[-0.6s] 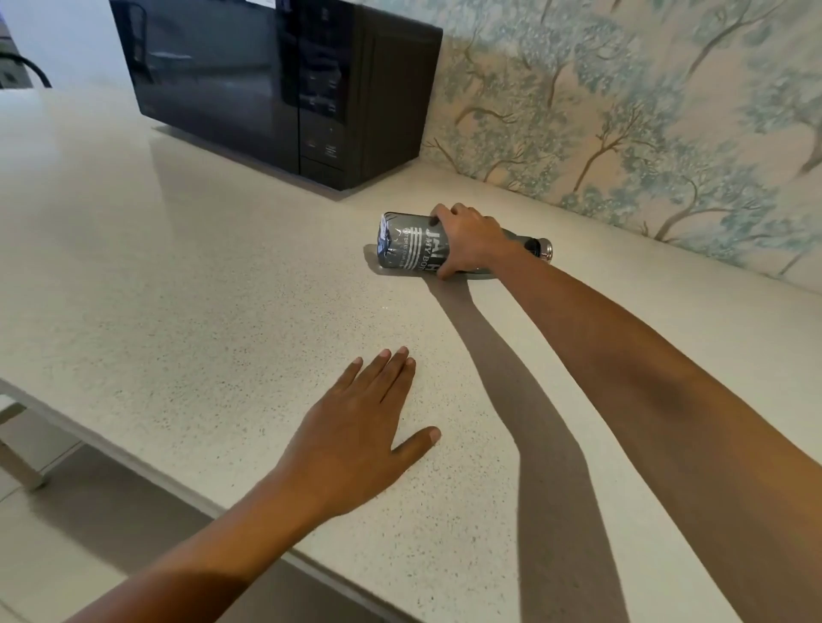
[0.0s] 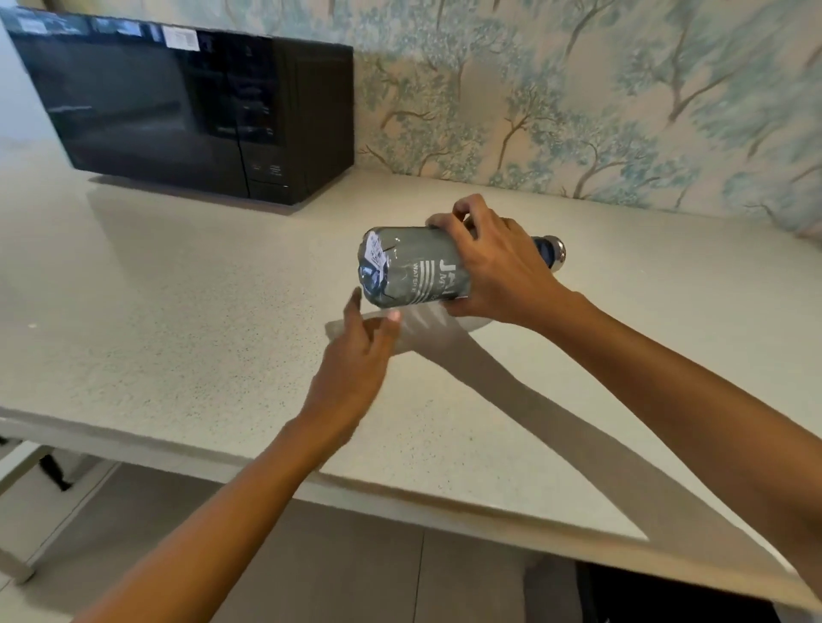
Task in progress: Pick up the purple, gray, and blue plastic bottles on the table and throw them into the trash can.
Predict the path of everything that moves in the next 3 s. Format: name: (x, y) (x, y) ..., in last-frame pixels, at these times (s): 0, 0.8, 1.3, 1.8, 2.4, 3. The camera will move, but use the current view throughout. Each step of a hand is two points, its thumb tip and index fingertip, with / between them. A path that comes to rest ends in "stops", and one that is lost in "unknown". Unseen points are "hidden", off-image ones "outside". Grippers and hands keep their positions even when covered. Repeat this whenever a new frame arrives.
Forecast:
gray translucent plastic bottle: (456, 262) outside outside outside outside outside
left hand: (405, 313)/(371, 277) outside/(787, 379) outside outside outside outside
right hand: (442, 304)/(439, 219) outside outside outside outside outside

